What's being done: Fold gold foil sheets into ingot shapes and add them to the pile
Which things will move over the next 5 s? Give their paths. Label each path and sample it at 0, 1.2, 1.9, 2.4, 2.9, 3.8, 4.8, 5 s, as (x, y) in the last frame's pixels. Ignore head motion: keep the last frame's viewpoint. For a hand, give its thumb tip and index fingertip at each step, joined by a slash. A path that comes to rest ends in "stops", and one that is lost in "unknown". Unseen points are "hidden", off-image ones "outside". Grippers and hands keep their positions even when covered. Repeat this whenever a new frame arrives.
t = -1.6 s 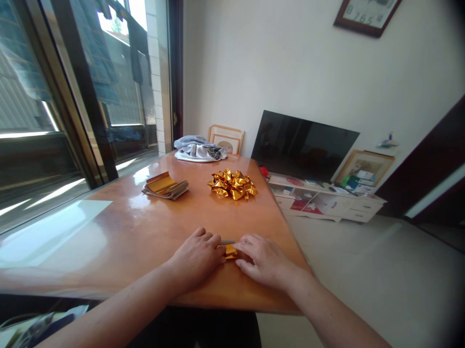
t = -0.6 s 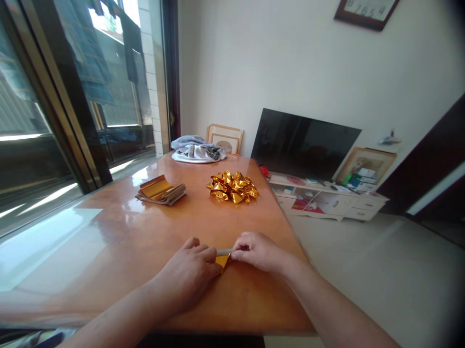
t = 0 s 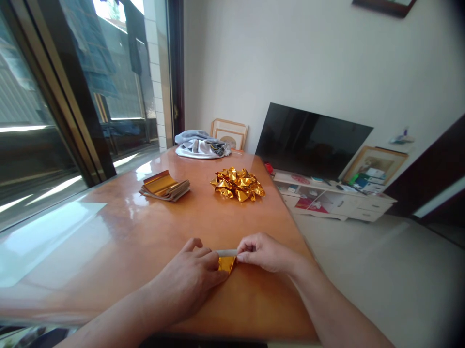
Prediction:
left hand: (222, 280)/(226, 281) (220, 280)/(229, 274) (221, 280)/(232, 275) (220, 280)/(233, 273) (223, 277)/(235, 271) (223, 278)/(225, 280) unknown
right hand: (239, 261)/(238, 261) (232, 259)/(238, 257) (244, 250)/(240, 252) (248, 255)/(240, 256) (249, 262)/(242, 257) (239, 257)/(242, 258) stops

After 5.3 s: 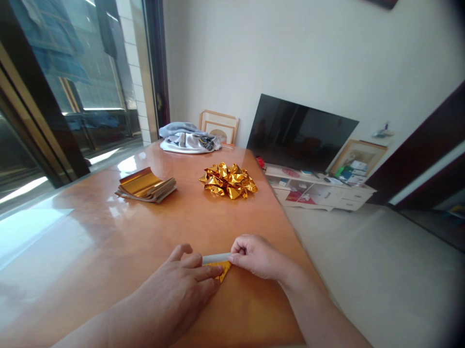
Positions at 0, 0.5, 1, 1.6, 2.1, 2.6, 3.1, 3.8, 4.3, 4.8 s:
left hand: (213, 298)/(214, 304) (214, 297)/(216, 302) (215, 293)/(218, 298) (212, 295)/(228, 288) (210, 281)/(225, 288) (210, 284)/(223, 292) (209, 280)/(224, 281) (210, 278)/(217, 275) stops
right hand: (234, 260)/(235, 263) (238, 259)/(235, 261) (233, 260)/(236, 260) (234, 259)/(237, 260) (234, 259)/(235, 259) (238, 262)/(235, 269) (241, 286)/(227, 270) (232, 299)/(217, 277) (232, 313)/(213, 297) (221, 302)/(212, 282)

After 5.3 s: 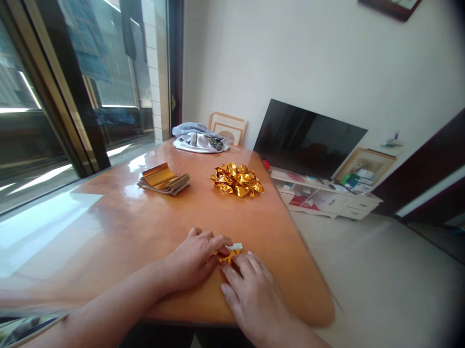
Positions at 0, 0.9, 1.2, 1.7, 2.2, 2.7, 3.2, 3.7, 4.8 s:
left hand: (217, 255)/(232, 250) (222, 254)/(235, 245) (230, 258)/(233, 264) (231, 260)/(231, 269) (224, 255)/(234, 247) (226, 255)/(223, 248) (225, 254)/(221, 251) (226, 256)/(221, 255) (214, 255)/(216, 253)
right hand: (227, 286)/(222, 264) (224, 289)/(221, 266) (221, 297)/(221, 265) (249, 255)/(245, 259) (236, 250)/(237, 247) (235, 250)/(237, 246) (238, 252)/(240, 254) (237, 253)/(239, 258) (236, 256)/(236, 249)

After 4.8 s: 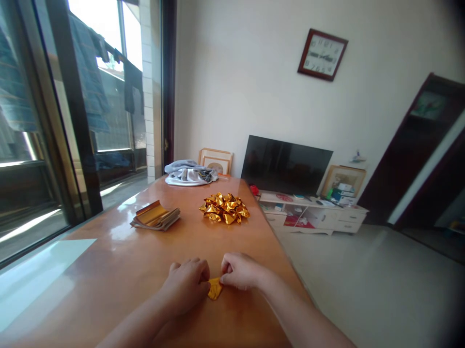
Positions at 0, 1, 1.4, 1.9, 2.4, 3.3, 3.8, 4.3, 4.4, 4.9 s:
folded gold foil sheet: (215, 287) (210, 305) outside outside outside outside outside outside outside outside
left hand: (204, 285)/(206, 282) (208, 313)/(205, 303) outside outside outside outside outside outside outside outside
right hand: (225, 284)/(225, 276) (224, 305)/(230, 301) outside outside outside outside outside outside outside outside

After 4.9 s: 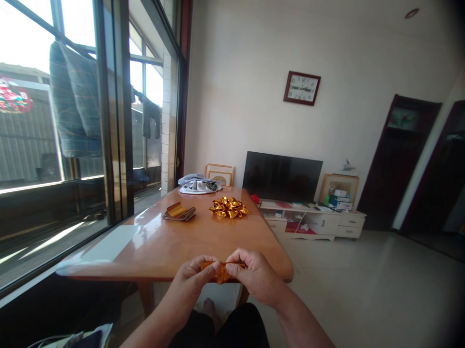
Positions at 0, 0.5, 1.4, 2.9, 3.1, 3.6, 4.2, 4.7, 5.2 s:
folded gold foil sheet: (222, 272) (224, 271) (223, 271) (224, 279) (225, 280) (223, 289) (223, 272) (219, 270) (216, 268)
left hand: (221, 265)/(222, 268) (221, 265)/(222, 267) (214, 259)/(223, 265) (214, 259)/(222, 273) (219, 265)/(221, 276) (220, 268)/(218, 281) (218, 265)/(219, 266) (220, 261)/(219, 262) (219, 260)/(216, 263)
right hand: (226, 267)/(228, 271) (231, 264)/(234, 269) (240, 260)/(240, 270) (227, 271)/(229, 278) (227, 273)/(230, 279) (223, 277)/(228, 283) (227, 265)/(228, 272) (226, 266)/(224, 272) (225, 265)/(224, 274)

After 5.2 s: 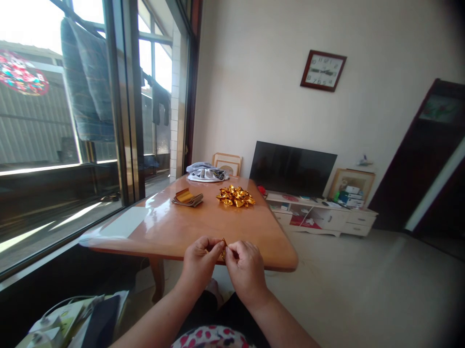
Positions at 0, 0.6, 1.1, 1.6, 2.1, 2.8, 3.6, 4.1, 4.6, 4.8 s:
folded gold foil sheet: (223, 251) (225, 250) (222, 253) (226, 266) (225, 268) (221, 257) (217, 267) (208, 281) (202, 259) (202, 251)
left hand: (226, 244)/(223, 247) (227, 243)/(224, 250) (226, 243)/(222, 252) (229, 249)/(227, 253) (225, 246)/(222, 259) (215, 240)/(216, 249) (215, 260)/(211, 273) (217, 268)/(211, 277) (206, 251)/(203, 257) (203, 248)/(202, 249)
right hand: (231, 249)/(230, 257) (231, 250)/(229, 257) (230, 253)/(228, 260) (229, 251)/(229, 258) (228, 255)/(229, 261) (231, 253)/(231, 262) (229, 257)/(229, 265) (220, 267)/(220, 273) (224, 241)/(222, 247) (213, 248)/(209, 249)

